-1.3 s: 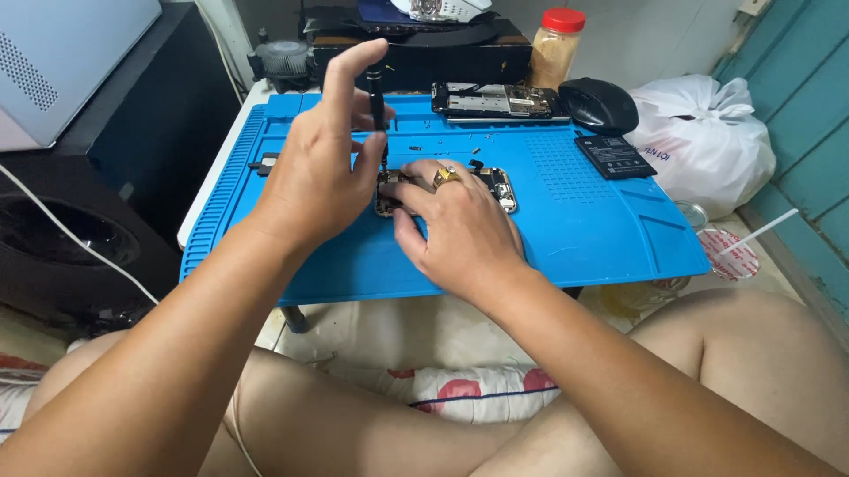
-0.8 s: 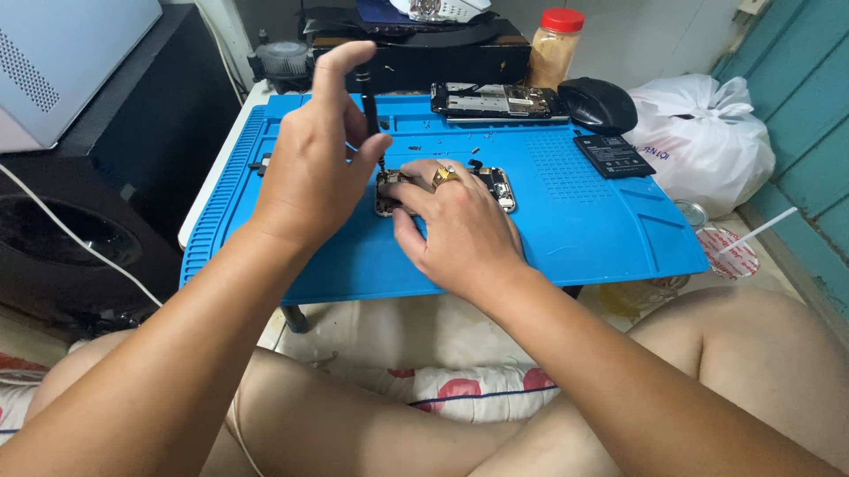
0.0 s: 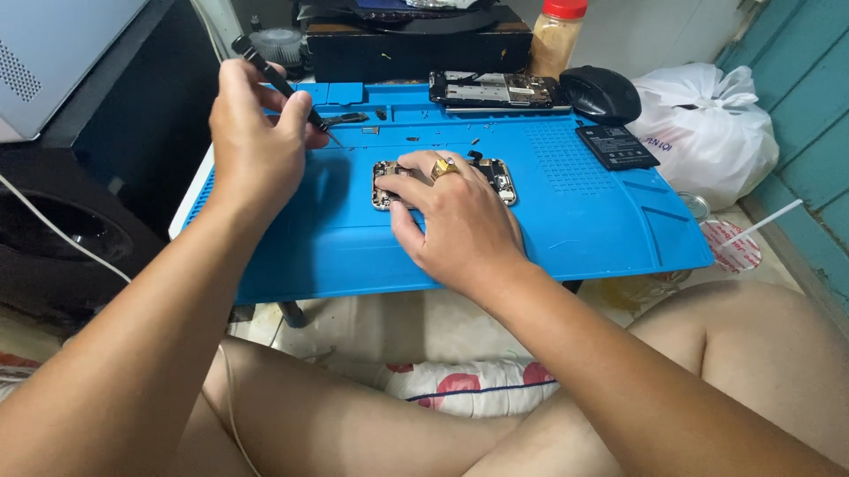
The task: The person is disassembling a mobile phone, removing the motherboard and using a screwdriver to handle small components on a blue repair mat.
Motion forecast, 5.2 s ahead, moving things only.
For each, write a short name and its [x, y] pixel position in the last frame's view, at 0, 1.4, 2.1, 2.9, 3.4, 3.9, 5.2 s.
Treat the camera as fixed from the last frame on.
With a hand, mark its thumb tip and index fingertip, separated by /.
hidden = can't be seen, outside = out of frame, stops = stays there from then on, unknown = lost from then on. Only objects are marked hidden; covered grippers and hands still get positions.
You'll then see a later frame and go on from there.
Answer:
black precision screwdriver: [284, 87] [321, 86] [308, 95] [311, 124] [332, 139] stops
left hand: [302, 91]/[278, 76] [339, 91]/[318, 82] [321, 98]/[300, 87] [317, 117]/[299, 105] [336, 135]/[324, 116] stops

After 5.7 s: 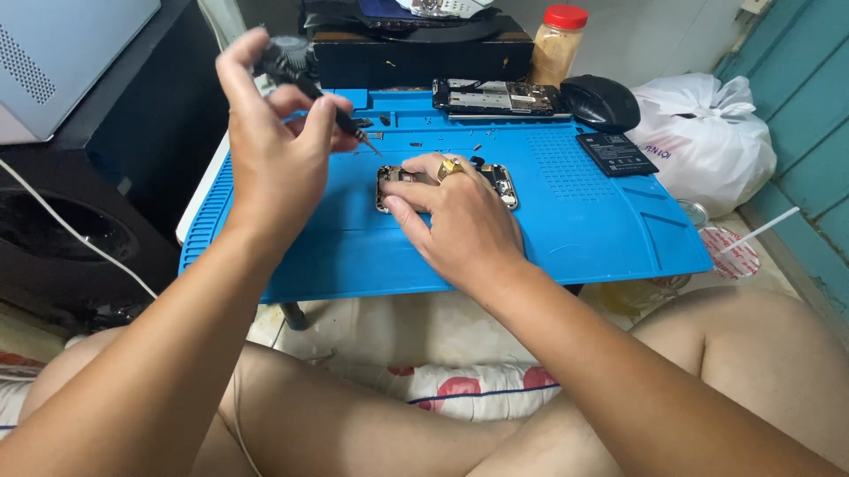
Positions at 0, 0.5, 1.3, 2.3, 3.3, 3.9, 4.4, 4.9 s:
black precision screwdriver: [322, 102] [331, 100] [349, 106] [355, 111] [386, 102] stops
left hand: [330, 95]/[272, 41] [332, 92]/[288, 41] [355, 106]/[328, 52] [359, 111]/[338, 56] [379, 104]/[392, 50] [391, 93]/[386, 51] stops

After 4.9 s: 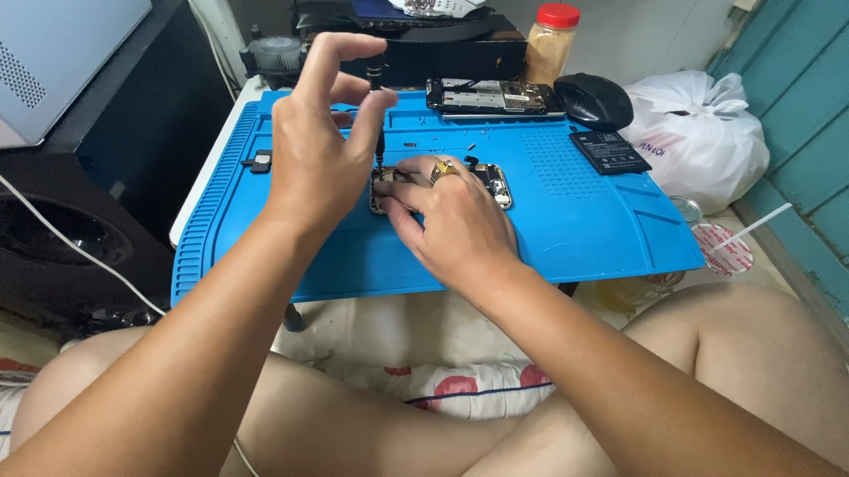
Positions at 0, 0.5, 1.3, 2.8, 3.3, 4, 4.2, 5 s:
black precision screwdriver: [377, 106] [368, 107] [315, 126] [310, 127] [311, 124] [342, 104] [349, 108] [367, 113]
left hand: [384, 95]/[381, 52] [374, 102]/[368, 53] [303, 101]/[275, 69] [298, 102]/[270, 77] [301, 103]/[266, 73] [342, 93]/[317, 48] [350, 99]/[330, 57] [368, 120]/[360, 52]

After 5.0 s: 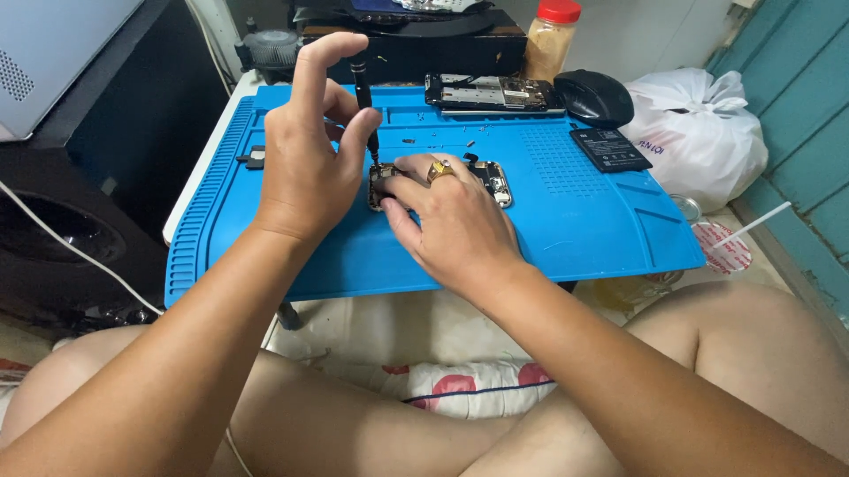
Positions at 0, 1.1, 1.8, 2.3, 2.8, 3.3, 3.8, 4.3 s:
black precision screwdriver: [366, 109] [305, 123] [218, 87] [288, 80] [303, 96] [290, 105] [335, 127] [368, 132]
narrow phone motherboard: [331, 122] [331, 122] [331, 122] [331, 122] [340, 121] [340, 121] [384, 146] [407, 159]
left hand: [367, 116]/[359, 46] [303, 109]/[266, 59] [206, 100]/[191, 68] [311, 90]/[299, 90] [325, 124]/[307, 119] [321, 134]/[309, 137] [360, 157]/[353, 146] [382, 161]/[377, 139]
right hand: [391, 201]/[381, 190] [389, 204]/[375, 190] [516, 113]/[501, 125] [516, 116]/[503, 130] [517, 120]/[506, 133] [420, 177]/[403, 177] [390, 205]/[391, 199] [408, 199]/[399, 193]

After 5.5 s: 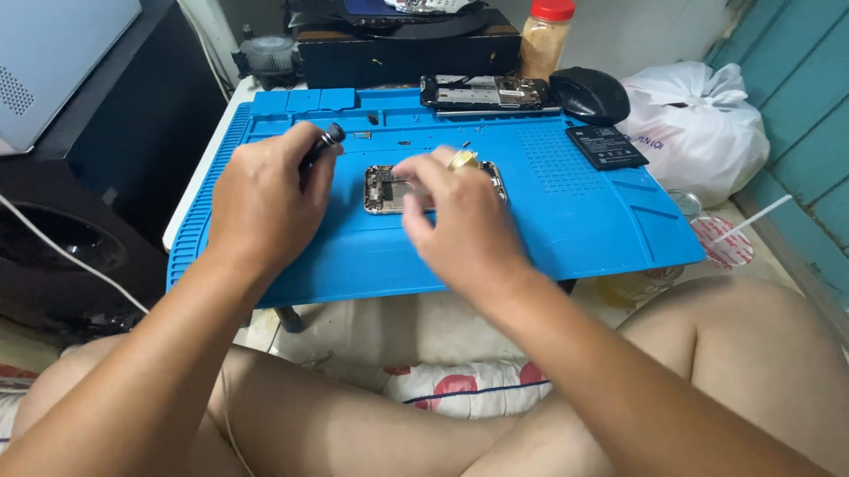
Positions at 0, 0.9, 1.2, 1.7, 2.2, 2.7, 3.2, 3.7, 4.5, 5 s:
black precision screwdriver: [316, 150] [325, 169] [325, 169] [308, 151] [226, 110] [261, 118] [258, 121] [258, 122] [314, 114] [340, 124]
left hand: [328, 158]/[323, 159] [340, 170]/[341, 179] [340, 171]/[342, 183] [329, 146]/[328, 171] [236, 100]/[280, 130] [267, 95]/[270, 114] [263, 102]/[265, 116] [259, 100]/[263, 112] [326, 105]/[316, 99] [348, 116]/[329, 108]
right hand: [416, 196]/[396, 175] [391, 198]/[387, 200] [386, 200]/[387, 202] [386, 210]/[396, 206] [396, 196]/[387, 192] [396, 200]/[377, 198] [395, 203]/[381, 192] [397, 202]/[378, 191] [414, 158]/[416, 147] [410, 171]/[414, 157]

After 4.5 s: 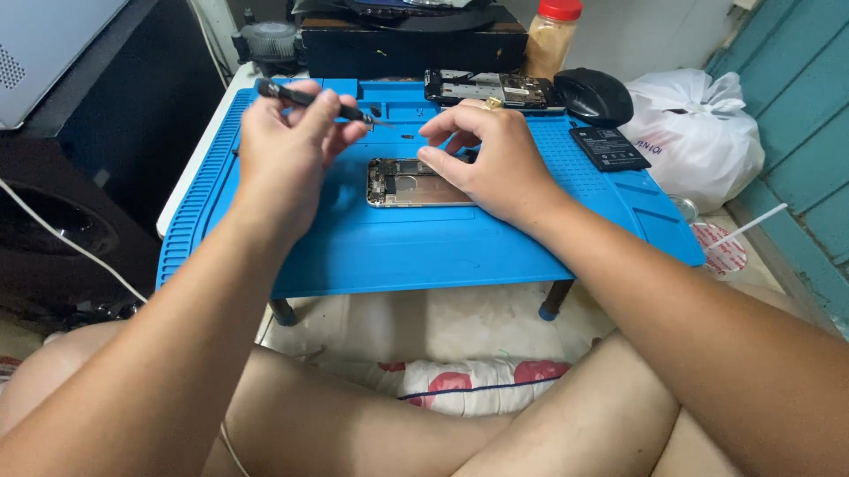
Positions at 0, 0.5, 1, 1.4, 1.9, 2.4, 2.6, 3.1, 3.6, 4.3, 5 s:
black precision screwdriver: [318, 102] [345, 113] [355, 119] [356, 119] [357, 120] [358, 121] [357, 122] [358, 122] [357, 120] [354, 115] [362, 98]
left hand: [332, 93]/[320, 87] [354, 105]/[334, 97] [365, 112]/[344, 101] [365, 114]/[345, 101] [367, 116]/[346, 104] [367, 115]/[346, 105] [368, 116]/[344, 105] [369, 116]/[345, 104] [365, 114]/[342, 102] [359, 108]/[337, 99] [356, 93]/[344, 78]
right hand: [420, 152]/[422, 140] [414, 164]/[419, 150] [416, 163]/[424, 163] [419, 160]/[426, 164] [419, 160]/[428, 163] [419, 161]/[428, 165] [419, 162]/[430, 166] [419, 161]/[430, 167] [415, 175]/[417, 151] [443, 146]/[434, 147] [447, 146]/[437, 143]

